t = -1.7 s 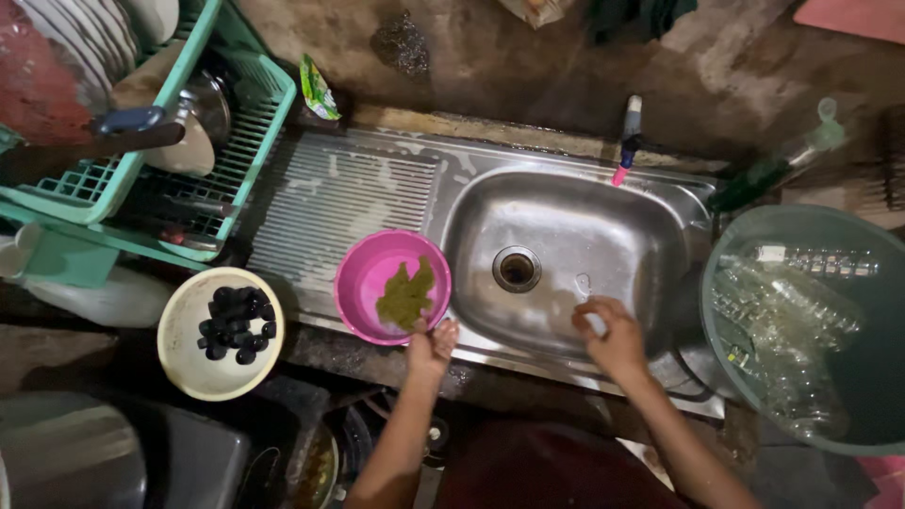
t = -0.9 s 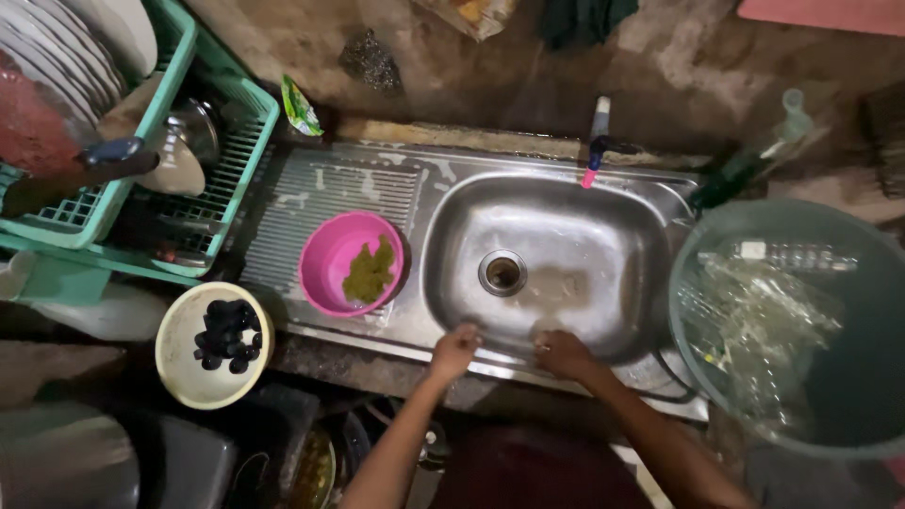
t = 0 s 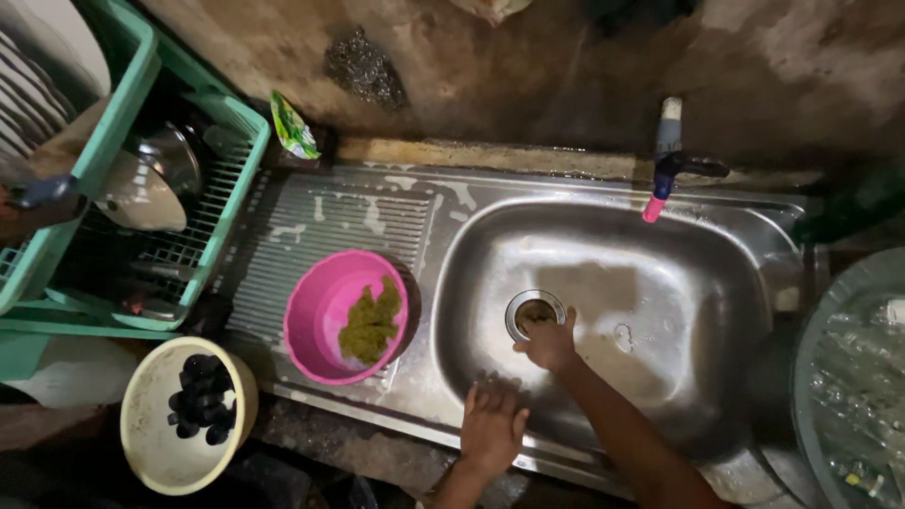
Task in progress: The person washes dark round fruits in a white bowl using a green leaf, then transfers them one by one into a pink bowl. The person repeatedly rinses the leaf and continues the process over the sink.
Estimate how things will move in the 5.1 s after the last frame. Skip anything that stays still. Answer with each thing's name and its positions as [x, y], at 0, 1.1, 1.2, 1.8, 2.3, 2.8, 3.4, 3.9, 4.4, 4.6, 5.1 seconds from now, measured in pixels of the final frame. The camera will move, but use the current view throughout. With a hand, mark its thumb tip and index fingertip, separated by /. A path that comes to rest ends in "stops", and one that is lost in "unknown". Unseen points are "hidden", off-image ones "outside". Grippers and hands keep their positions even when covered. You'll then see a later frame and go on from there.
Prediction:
pink plastic bowl: [346, 317] [346, 317] [346, 317] [356, 354] [382, 364] [422, 361] [494, 330] [559, 328] [491, 331] [462, 324] [422, 254]
cream plastic bowl: [185, 414] [185, 414] [185, 414] [185, 414] [185, 414] [157, 438] [344, 368] [391, 374] [297, 363] [249, 379] [220, 398]
green leaf-like scouring pad: [371, 324] [371, 324] [371, 324] [378, 358] [400, 376] [438, 370] [500, 342] [558, 345] [501, 348] [476, 342] [437, 266]
black bottle cap: hidden hidden hidden [548, 354] [443, 366] [492, 363] [546, 350] [599, 365] [541, 360] [515, 332] [463, 275]
left hand: [525, 414]/[514, 396] [511, 407]/[509, 396] [516, 397]/[513, 392] [385, 376]/[370, 379] [385, 397]/[397, 403] [245, 418]/[248, 406] [396, 395]/[389, 384] [430, 404]/[410, 391] [359, 382]/[340, 376] [319, 388]/[305, 384] [299, 403]/[276, 398]
right hand: [519, 346]/[527, 326] [541, 315]/[542, 307] [555, 314]/[558, 305] [540, 356]/[539, 347] [422, 360]/[440, 342] [483, 370]/[485, 353] [554, 361]/[555, 350] [618, 384]/[618, 371] [542, 366]/[542, 357] [501, 346]/[496, 351] [444, 352]/[444, 340]

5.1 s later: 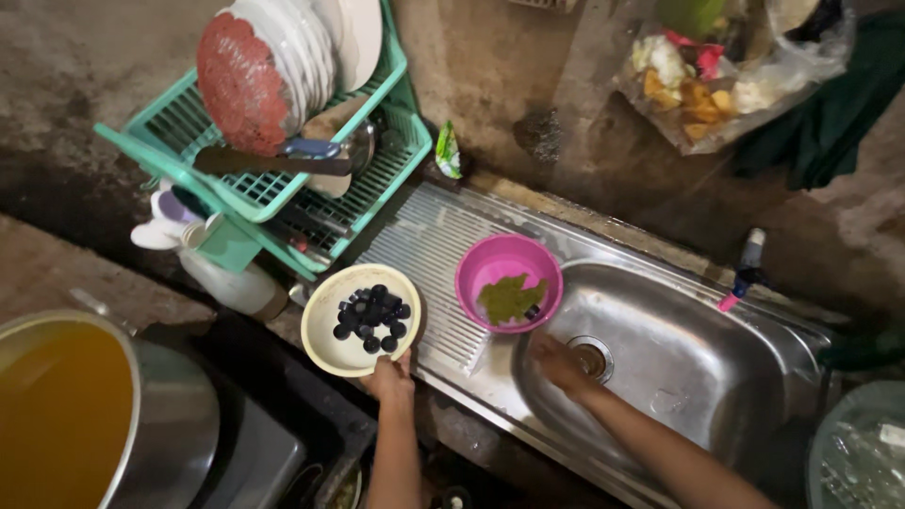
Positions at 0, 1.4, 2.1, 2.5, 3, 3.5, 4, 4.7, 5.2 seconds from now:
cream plastic bowl: [362, 320] [346, 335] [458, 357] [608, 382] [668, 384] [608, 377] [538, 352] [517, 347] [502, 352]
left hand: [390, 353]/[368, 342] [386, 390]/[378, 372] [473, 425]/[479, 408] [573, 431]/[586, 430] [623, 429]/[639, 432] [583, 428]/[593, 425] [530, 417]/[543, 401] [535, 422]/[525, 390] [503, 416]/[513, 401]
right hand: [532, 350]/[531, 341] [414, 377]/[390, 353] [504, 403]/[499, 392] [623, 444]/[608, 433] [677, 448]/[676, 448] [635, 457]/[635, 422] [606, 444]/[603, 412] [592, 410]/[590, 390] [525, 276]/[522, 287]

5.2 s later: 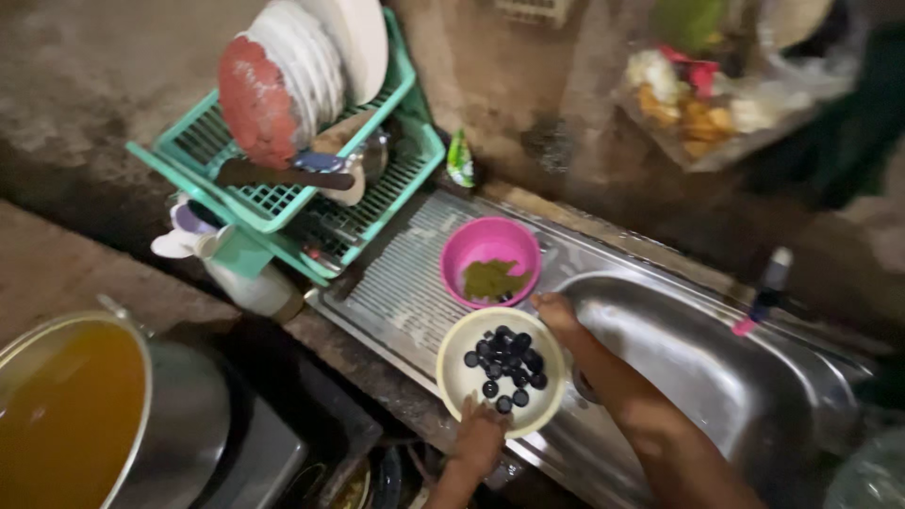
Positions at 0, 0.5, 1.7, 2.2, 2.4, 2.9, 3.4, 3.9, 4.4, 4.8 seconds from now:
pink plastic bowl: [491, 263] [514, 250] [468, 318] [432, 293] [449, 304] [600, 352] [644, 386] [582, 431] [582, 317] [531, 294]
cream plastic bowl: [501, 372] [502, 370] [510, 374] [511, 355] [511, 338] [489, 326] [506, 330] [485, 320] [463, 372] [476, 394]
green leaf-like scouring pad: [492, 280] [519, 268] [473, 328] [441, 305] [452, 318] [590, 368] [638, 397] [584, 445] [586, 334] [528, 310]
black bottle cap: hidden hidden [508, 331] [477, 316] [488, 336] [610, 396] [649, 430] [624, 461] [604, 358] [546, 332]
left hand: [497, 438]/[509, 423] [500, 434]/[506, 413] [458, 370]/[438, 339] [420, 342]/[407, 316] [430, 345]/[422, 314] [534, 394]/[525, 361] [530, 393]/[525, 381] [461, 375]/[458, 357] [426, 421]/[426, 403] [440, 448]/[441, 423]
right hand: [527, 295]/[525, 305] [557, 294]/[555, 305] [560, 387]/[576, 383] [565, 367]/[569, 364] [557, 356]/[570, 347] [643, 395]/[649, 386] [685, 426]/[696, 421] [644, 428]/[641, 416] [626, 338]/[637, 341] [565, 305]/[565, 313]

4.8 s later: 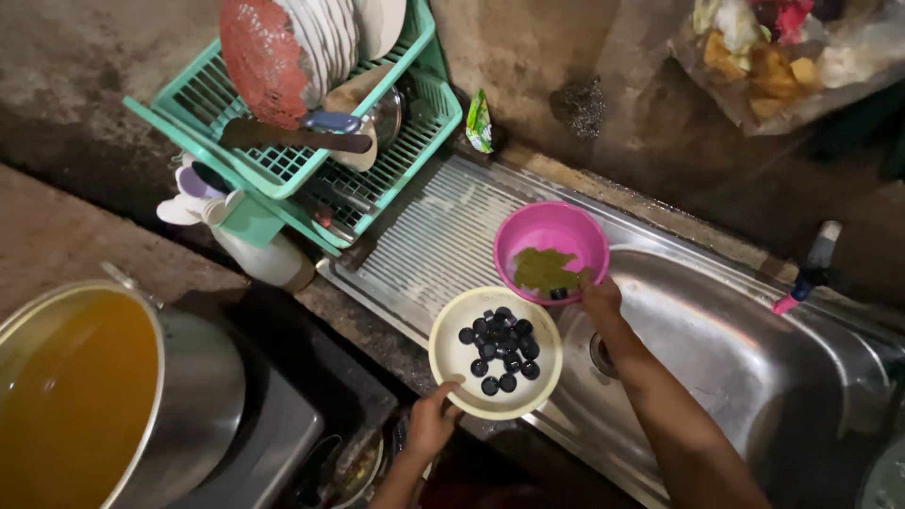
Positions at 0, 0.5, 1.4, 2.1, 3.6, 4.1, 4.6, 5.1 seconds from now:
green leaf-like scouring pad: [544, 270] [534, 269] [552, 320] [533, 307] [572, 265] [584, 274] [557, 288] [545, 309]
black bottle cap: [559, 293] [539, 303] [499, 325] [510, 314] [562, 251] [564, 255] [567, 261] [569, 268]
left hand: [458, 404]/[459, 380] [455, 365]/[458, 340] [487, 312]/[500, 317] [498, 304]/[506, 304] [538, 289]/[542, 285] [512, 373]/[513, 370] [522, 316]/[516, 294] [532, 286]/[540, 265]
right hand: [582, 265]/[581, 273] [529, 267]/[528, 258] [552, 306]/[551, 290] [533, 316]/[534, 291] [563, 274]/[565, 258] [576, 259]/[575, 244] [559, 274]/[556, 257] [552, 284]/[544, 270]

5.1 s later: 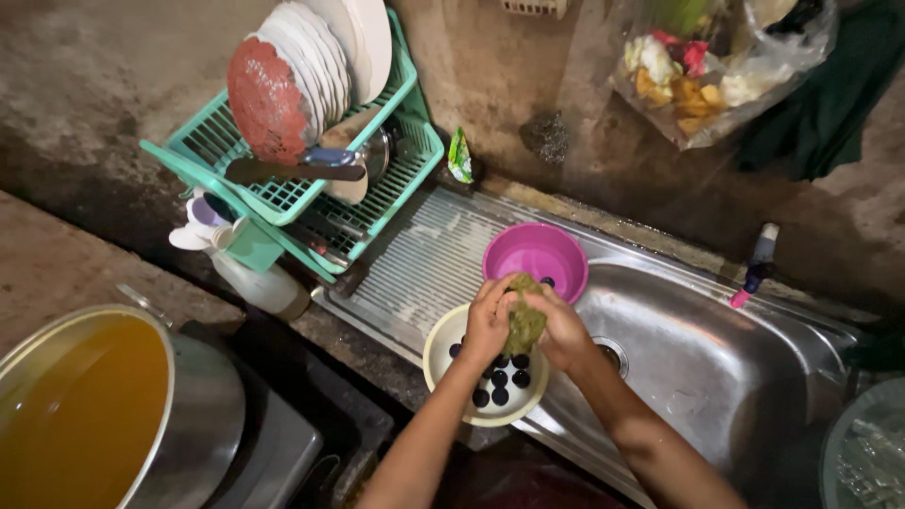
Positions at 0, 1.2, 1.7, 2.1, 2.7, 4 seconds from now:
green leaf-like scouring pad: [525, 315] [532, 294] [534, 304] [547, 309] [576, 298] [534, 299]
left hand: [512, 295]/[518, 276] [521, 300]/[524, 300] [510, 293]/[517, 294] [502, 315]/[504, 318] [483, 380]/[484, 376] [506, 289]/[512, 291]
right hand: [529, 292]/[521, 280] [536, 265]/[528, 261] [538, 272]/[526, 270] [540, 299]/[547, 281] [572, 285]/[575, 272] [540, 308]/[539, 286]

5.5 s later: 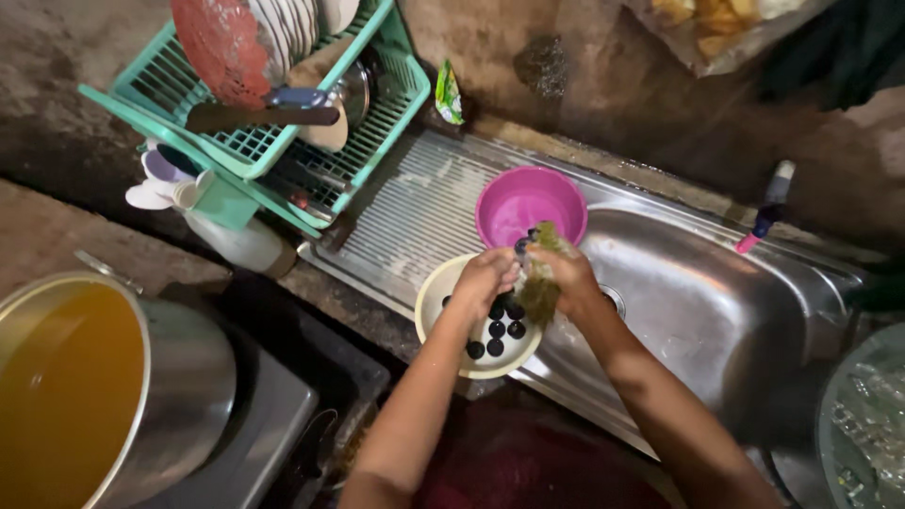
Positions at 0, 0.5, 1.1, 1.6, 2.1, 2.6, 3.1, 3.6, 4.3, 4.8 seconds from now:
green leaf-like scouring pad: [543, 273] [563, 256] [560, 259] [511, 295] [509, 292] [503, 280] [525, 281] [522, 285] [547, 255] [565, 254]
black bottle cap: [522, 247] [546, 239] [550, 238] [554, 238] [554, 238] [554, 238] [554, 238] [554, 238] hidden hidden
black bottle cap: hidden hidden hidden hidden hidden hidden hidden [506, 271] [514, 259] [520, 251]
left hand: [509, 259]/[514, 256] [498, 357]/[502, 350] [488, 311]/[486, 310] [491, 260]/[494, 247] [501, 259]/[511, 258] [501, 259]/[507, 251] [511, 266]/[524, 261] [499, 257]/[516, 254] [492, 361]/[495, 357] [484, 364]/[487, 352]
right hand: [533, 250]/[533, 237] [560, 234]/[561, 224] [559, 215]/[553, 218] [499, 267]/[495, 259] [500, 296]/[498, 281] [510, 271]/[501, 259] [531, 244]/[523, 240] [530, 249]/[524, 242] [548, 227]/[548, 219] [569, 225]/[563, 215]

